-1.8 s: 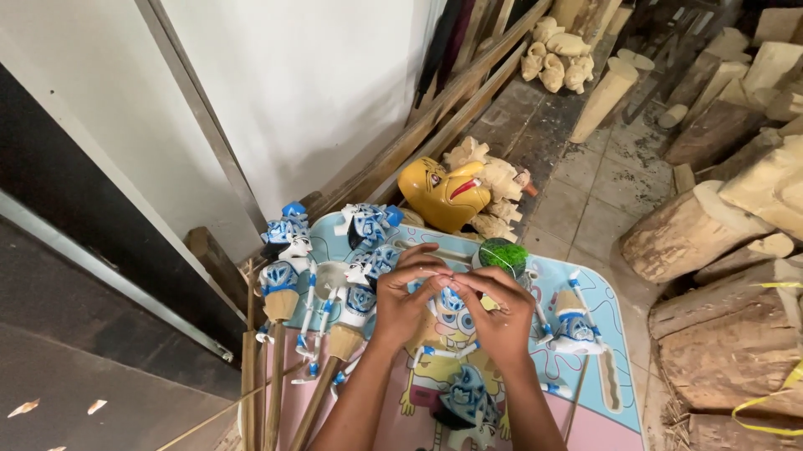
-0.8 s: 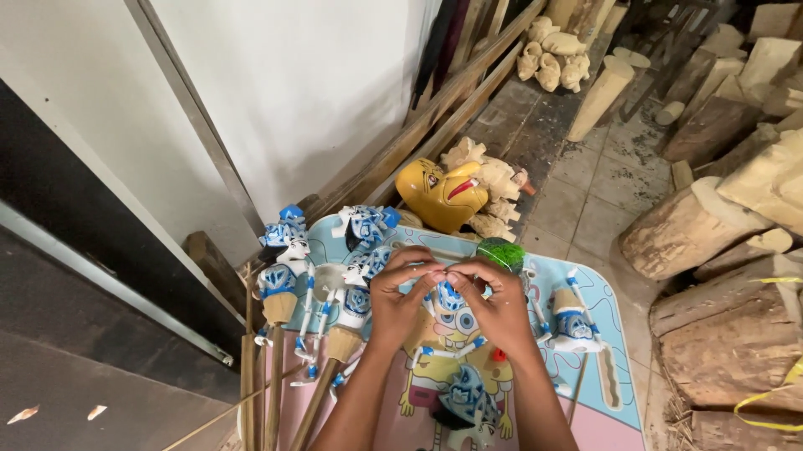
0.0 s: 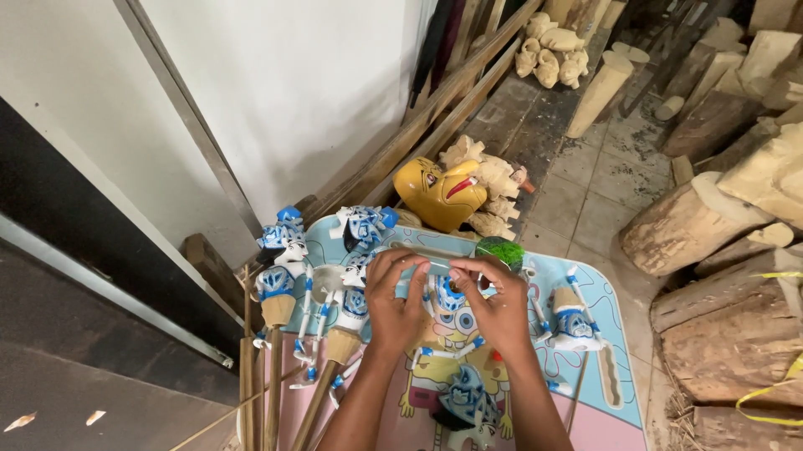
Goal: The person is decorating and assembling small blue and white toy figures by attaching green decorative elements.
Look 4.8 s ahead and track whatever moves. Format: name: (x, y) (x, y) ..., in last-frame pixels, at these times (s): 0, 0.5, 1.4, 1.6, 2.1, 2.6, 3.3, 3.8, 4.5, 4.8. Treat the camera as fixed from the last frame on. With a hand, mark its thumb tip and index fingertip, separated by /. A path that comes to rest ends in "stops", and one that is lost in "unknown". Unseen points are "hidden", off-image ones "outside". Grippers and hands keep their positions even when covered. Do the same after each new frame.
left hand: (423, 262)/(428, 261) (433, 268)/(436, 267) (438, 271)/(442, 261) (440, 272)/(443, 266) (439, 273)/(438, 270) (436, 272)/(436, 270) (440, 274)/(441, 270) (440, 274)/(443, 269) (423, 268)/(426, 264) (439, 280)/(449, 258)

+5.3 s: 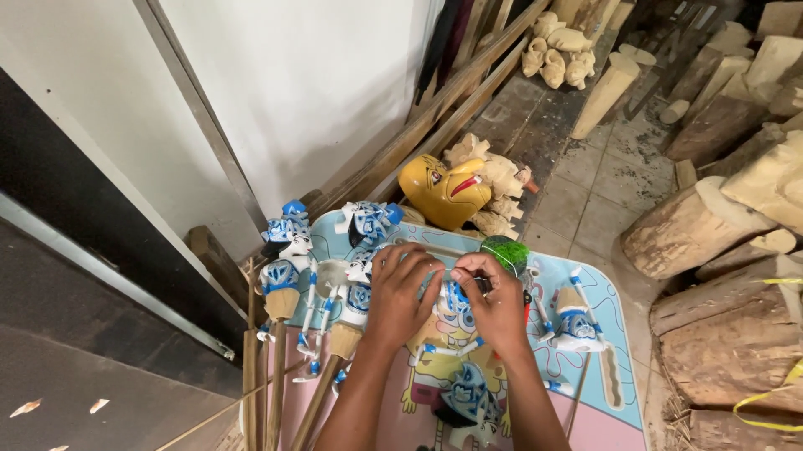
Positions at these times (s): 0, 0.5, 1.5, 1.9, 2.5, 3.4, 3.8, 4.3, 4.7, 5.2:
thin white string: (450, 269) (444, 269) (459, 269) (462, 269) (463, 276) (488, 280) (488, 280) (481, 282) stops
right hand: (455, 267)/(457, 264) (455, 267)/(454, 267) (492, 280)/(489, 257) (490, 291)/(486, 277) (514, 284)/(505, 284) (514, 262)/(505, 266) (520, 263)/(510, 267) (480, 281)/(479, 273) (479, 290)/(477, 287) (492, 290)/(484, 293)

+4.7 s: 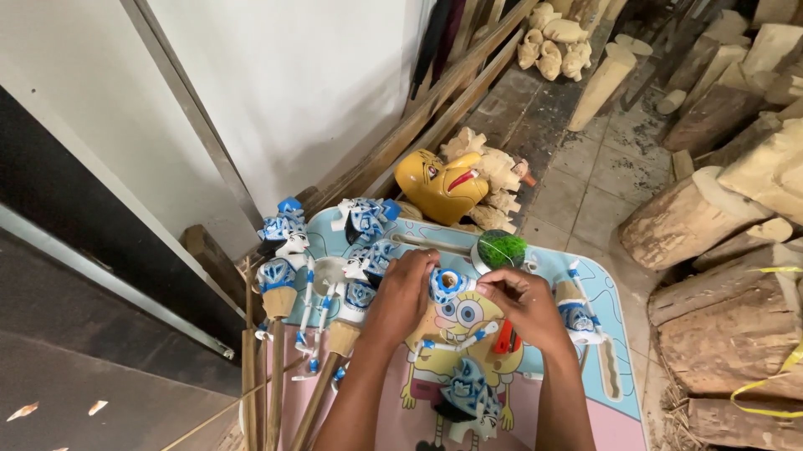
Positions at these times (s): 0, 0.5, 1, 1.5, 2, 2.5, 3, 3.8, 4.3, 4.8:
left hand: (431, 267)/(438, 264) (428, 267)/(436, 263) (425, 269)/(435, 262) (423, 272)/(443, 264) (466, 296)/(459, 255) (460, 284)/(462, 281) (467, 278)/(455, 284) (461, 274)/(463, 271) (458, 270)/(458, 274) (475, 280)/(472, 276)
right hand: (478, 284)/(475, 281) (490, 283)/(482, 287) (477, 279)/(473, 280) (484, 281)/(478, 286) (471, 281)/(468, 284) (479, 279)/(470, 280) (480, 279)/(476, 279) (482, 278)/(478, 278) (506, 267)/(500, 269) (472, 273)/(471, 272)

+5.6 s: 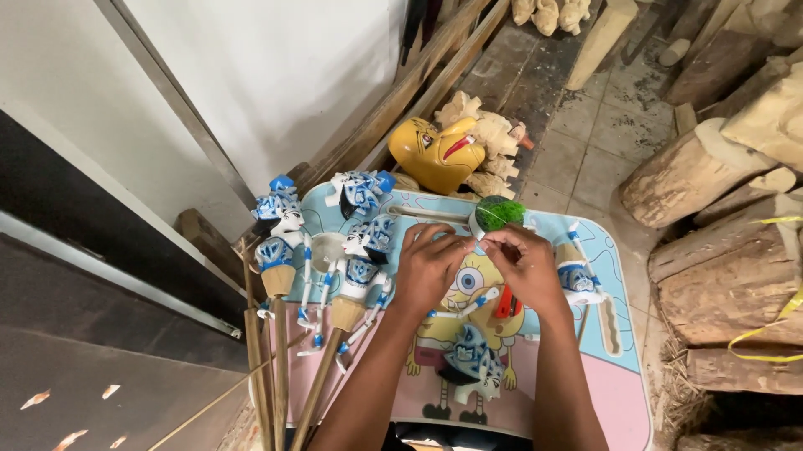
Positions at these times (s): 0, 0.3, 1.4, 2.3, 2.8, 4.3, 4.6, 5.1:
white jointed puppet arm with blue bands: (459, 314) (459, 314) (459, 314) (459, 314) (459, 314) (469, 270) (492, 271) (486, 249)
right hand: (486, 241)/(481, 242) (483, 241)/(481, 234) (472, 239)/(475, 234) (482, 234)/(481, 234) (480, 233)/(478, 233) (478, 267)/(477, 254) (484, 243)/(481, 230) (486, 242)/(482, 227)

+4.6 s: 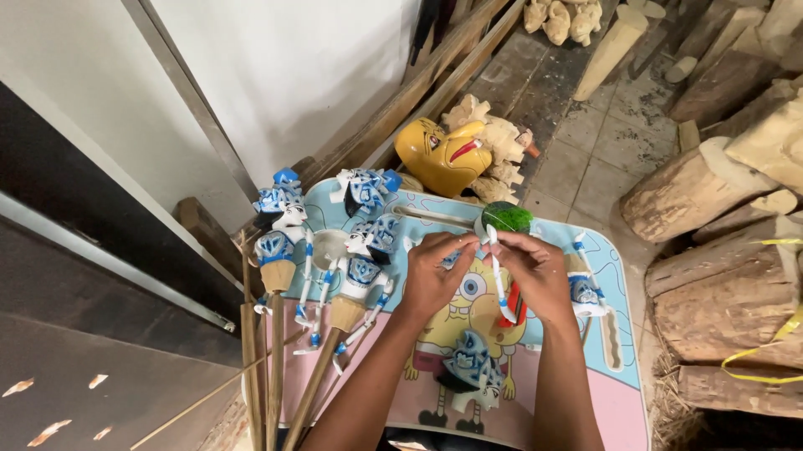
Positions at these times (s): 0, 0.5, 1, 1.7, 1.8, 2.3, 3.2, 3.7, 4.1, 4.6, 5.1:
white jointed puppet arm with blue bands: (499, 278) (494, 256) (493, 258) (490, 259) (490, 259) (492, 262) (492, 265) (491, 267) (493, 269) stops
thin white string: (479, 242) (475, 238) (475, 238) (473, 235) (474, 236) (476, 237) (475, 235) (478, 239) (479, 242) (496, 249) (499, 250)
right hand: (493, 250)/(490, 236) (494, 249)/(491, 232) (496, 247)/(491, 231) (492, 249)/(486, 233) (491, 250)/(485, 234) (488, 255)/(485, 237) (484, 260)/(485, 239) (488, 243)/(483, 234) (484, 242)/(483, 239) (528, 231)/(516, 231) (540, 220)/(532, 222)

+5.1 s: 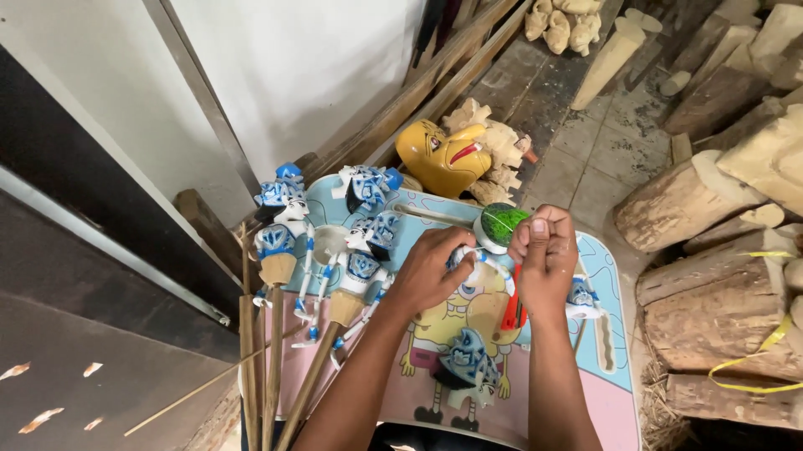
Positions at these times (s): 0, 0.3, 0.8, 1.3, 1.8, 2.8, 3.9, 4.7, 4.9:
white jointed puppet arm with blue bands: (498, 268) (480, 285) (482, 283) (480, 281) (480, 282) (483, 284) (485, 288) (479, 280) (477, 280)
thin white string: (499, 249) (498, 248) (490, 242) (490, 240) (479, 243) (487, 247) (466, 257) (465, 238) (466, 239)
left hand: (476, 255)/(478, 247) (476, 254)/(479, 253) (471, 249)/(474, 252) (464, 244)/(471, 247) (467, 248)/(472, 251) (476, 249)/(469, 234) (456, 252)/(454, 259) (462, 259)/(462, 256) (463, 255)/(466, 254)
right hand: (541, 221)/(533, 223) (548, 216)/(540, 217) (541, 222)/(539, 203) (504, 240)/(510, 224) (498, 243)/(487, 240) (481, 248)/(480, 245) (469, 261)/(465, 254) (474, 239)/(472, 233) (476, 244)/(471, 236)

